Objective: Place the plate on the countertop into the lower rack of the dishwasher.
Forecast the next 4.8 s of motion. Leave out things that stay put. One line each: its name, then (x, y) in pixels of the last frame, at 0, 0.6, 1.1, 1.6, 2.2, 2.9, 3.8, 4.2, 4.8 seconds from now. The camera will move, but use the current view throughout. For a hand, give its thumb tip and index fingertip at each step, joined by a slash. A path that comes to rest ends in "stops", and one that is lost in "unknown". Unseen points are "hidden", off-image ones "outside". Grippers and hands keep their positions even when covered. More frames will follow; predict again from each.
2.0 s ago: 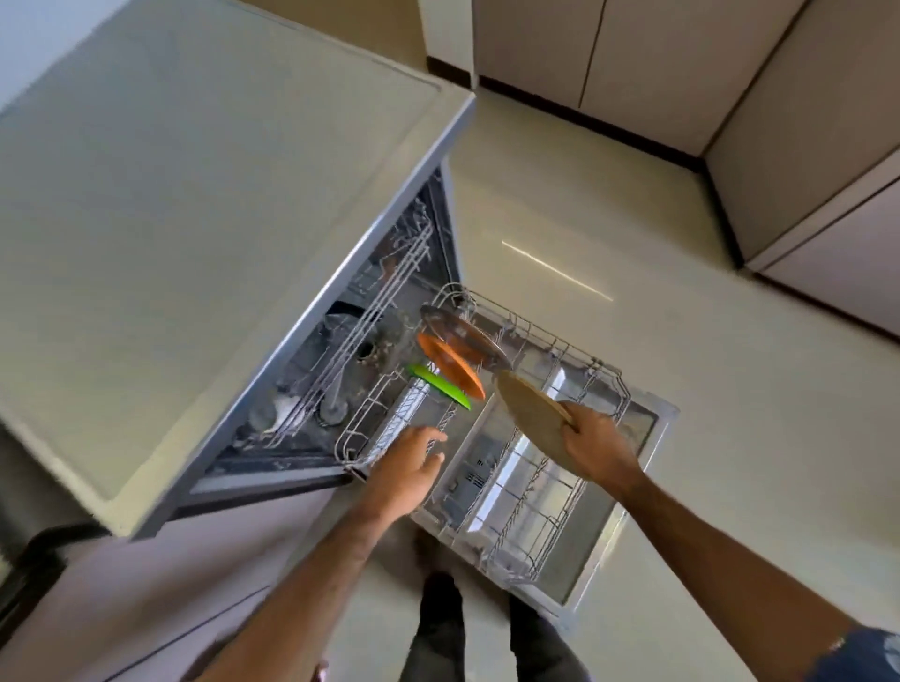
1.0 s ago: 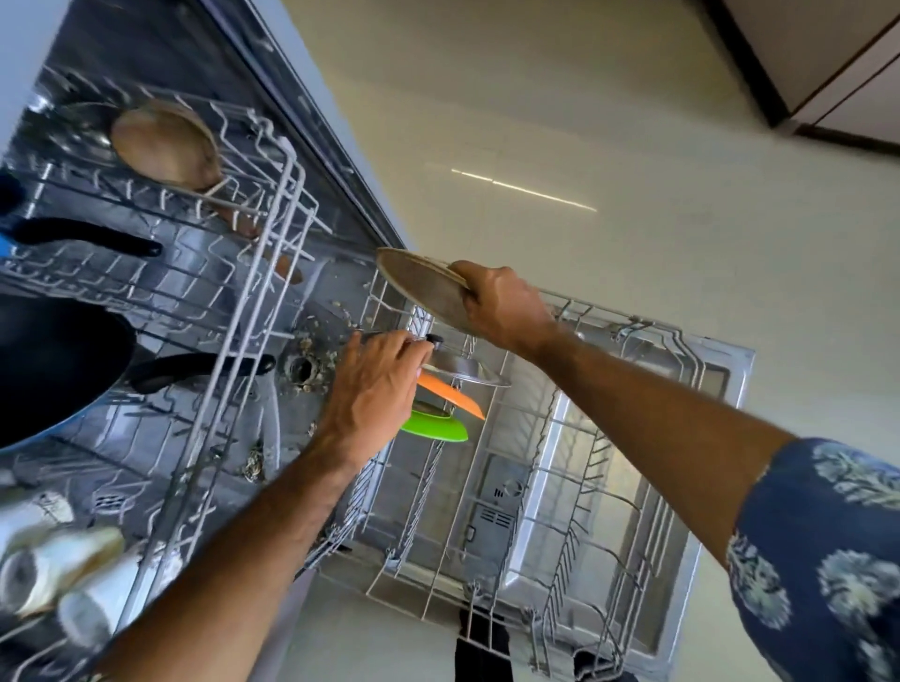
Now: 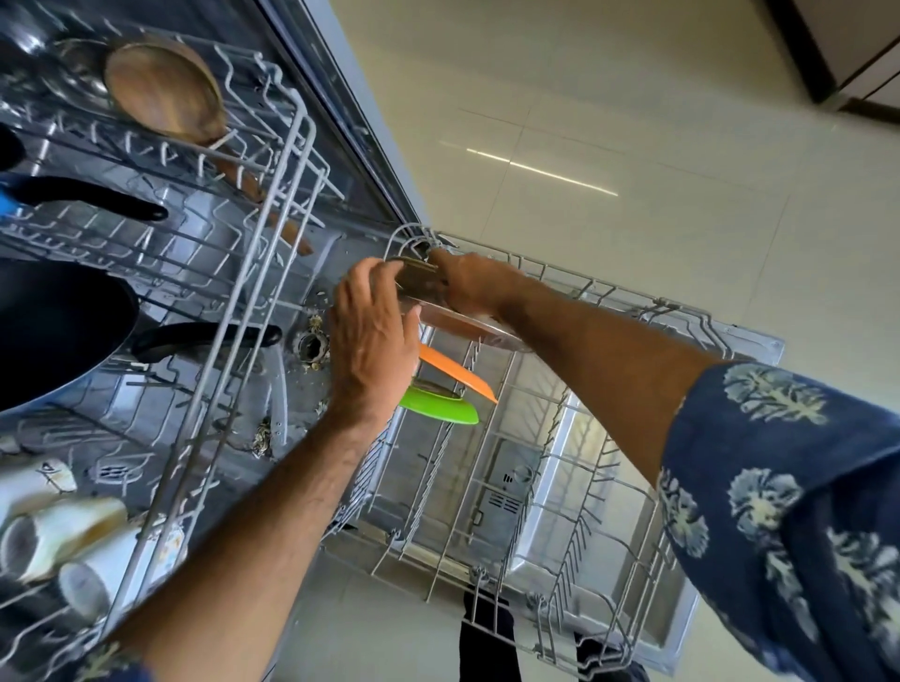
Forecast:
tan speckled plate: (420, 281) (460, 281) stops
left hand: (413, 309)/(393, 270) (447, 426)/(426, 362) outside unknown
right hand: (427, 284)/(435, 266) (533, 343)/(527, 302) outside unknown

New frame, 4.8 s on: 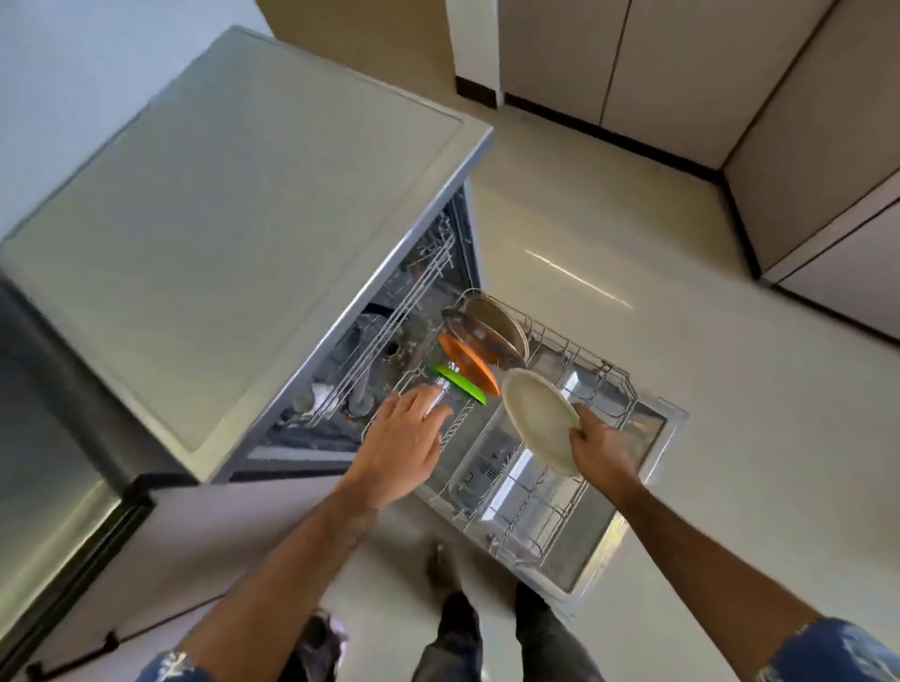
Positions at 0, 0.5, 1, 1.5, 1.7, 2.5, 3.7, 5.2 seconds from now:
cream round plate: (544, 420) (509, 358) (464, 338) (470, 344) (480, 347) stops
left hand: (437, 435)/(445, 409) (460, 373)/(473, 341) (444, 379)/(451, 349) (446, 381)/(450, 348) (453, 392)/(454, 354) outside/(202, 643) outside outside
right hand: (577, 426)/(570, 405) (535, 372)/(527, 351) (478, 350)/(470, 334) (488, 361)/(485, 336) (509, 395)/(502, 371) (291, 659)/(253, 582) outside outside

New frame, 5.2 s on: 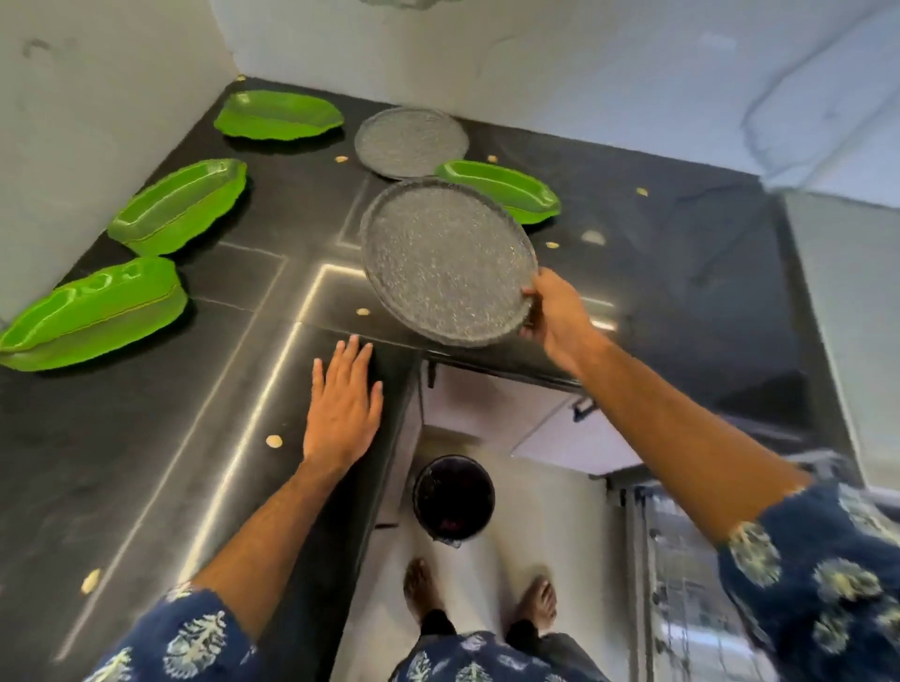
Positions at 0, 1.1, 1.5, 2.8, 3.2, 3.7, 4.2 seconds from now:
gray speckled plate: (449, 262) outside (850, 677) (778, 541) (781, 546) (769, 548) (767, 551)
left hand: (376, 384)/(365, 351) outside (825, 591)/(823, 574) (794, 516)/(786, 495) (791, 519)/(784, 495) (783, 527)/(770, 499) (780, 543)/(772, 511)
right hand: (523, 286)/(517, 280) outside outside (790, 563)/(799, 542) (791, 560)/(806, 544) (770, 569)/(791, 546) (787, 596)/(804, 579)

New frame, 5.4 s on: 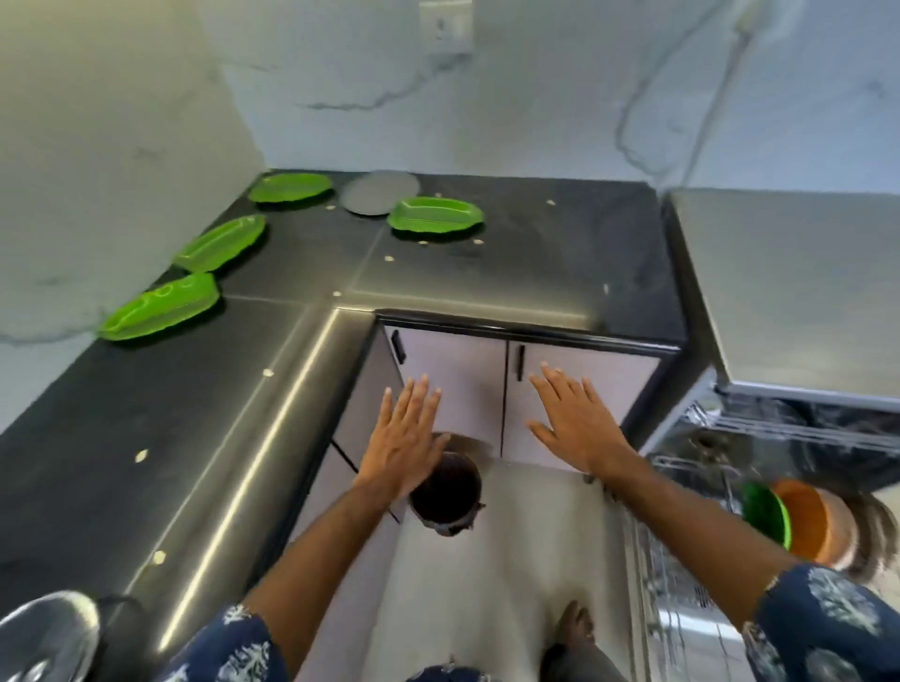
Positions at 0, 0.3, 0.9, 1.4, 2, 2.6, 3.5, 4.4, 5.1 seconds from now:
green leaf-shaped plate: (435, 215) (435, 215) (435, 215) (421, 201) (489, 273) (769, 514) (776, 548) (757, 521) (758, 514)
left hand: (444, 434)/(434, 389) (375, 391)/(358, 350) (391, 310)/(376, 286) (388, 307)/(376, 285) (467, 267)/(475, 269) (713, 486)/(727, 478) (755, 503)/(753, 486) (735, 485)/(761, 488) (737, 488)/(759, 493)
right hand: (527, 418)/(534, 372) (462, 363)/(464, 323) (458, 244)/(452, 221) (449, 213)/(447, 214) (505, 318)/(500, 313) (756, 579)/(766, 570) (728, 594)/(739, 563) (722, 548)/(733, 532) (723, 533)/(729, 520)

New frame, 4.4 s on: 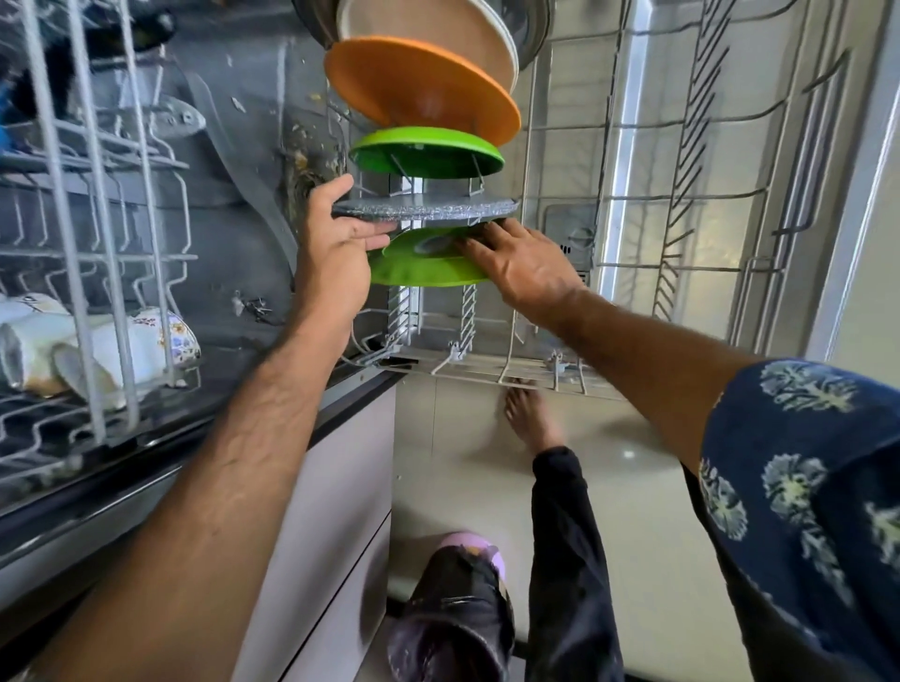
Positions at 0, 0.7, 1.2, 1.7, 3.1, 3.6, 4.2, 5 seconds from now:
gray speckled plate: (425, 210) (426, 210) (427, 229) stops
green leaf-shaped plate: (426, 257) (408, 264) (424, 268) stops
left hand: (350, 253)/(349, 183) (357, 247)/(363, 189) (384, 281)/(363, 224) (478, 473)/(403, 382) outside outside outside unknown
right hand: (491, 262)/(456, 231) (461, 257)/(435, 233) (551, 313)/(512, 266) (555, 404)/(505, 277) unknown

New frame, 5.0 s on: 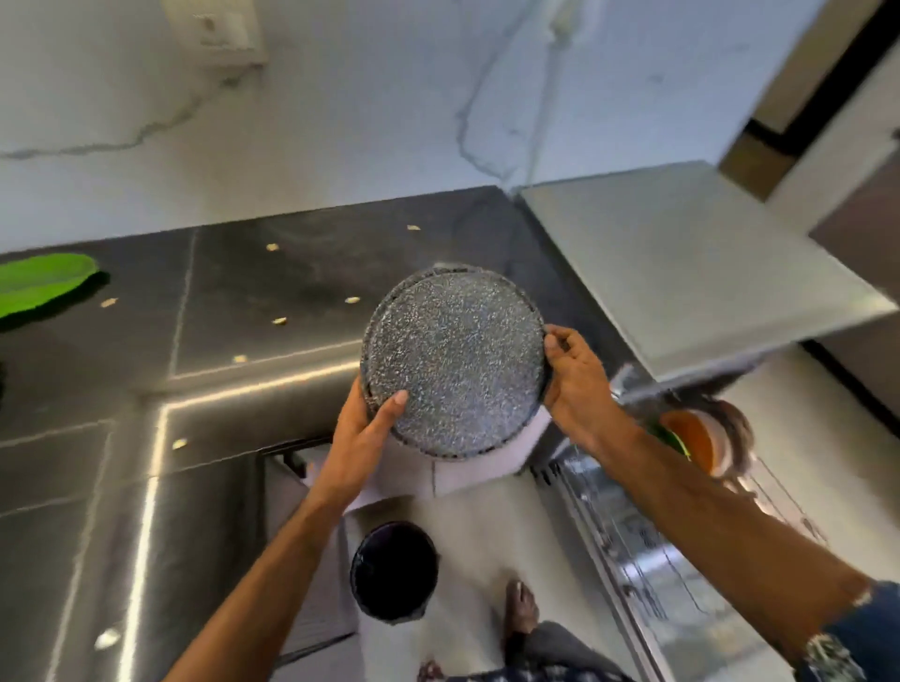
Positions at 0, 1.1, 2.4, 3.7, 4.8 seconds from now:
gray speckled plate: (454, 361) (685, 487) (623, 458) (714, 493) hidden
left hand: (404, 393)/(396, 360) (654, 452)/(643, 465) (606, 440)/(591, 424) (582, 539)/(555, 483) outside
right hand: (547, 339)/(539, 336) (710, 542)/(693, 502) (625, 485)/(625, 466) (617, 532)/(610, 469) (50, 544)/(6, 517)

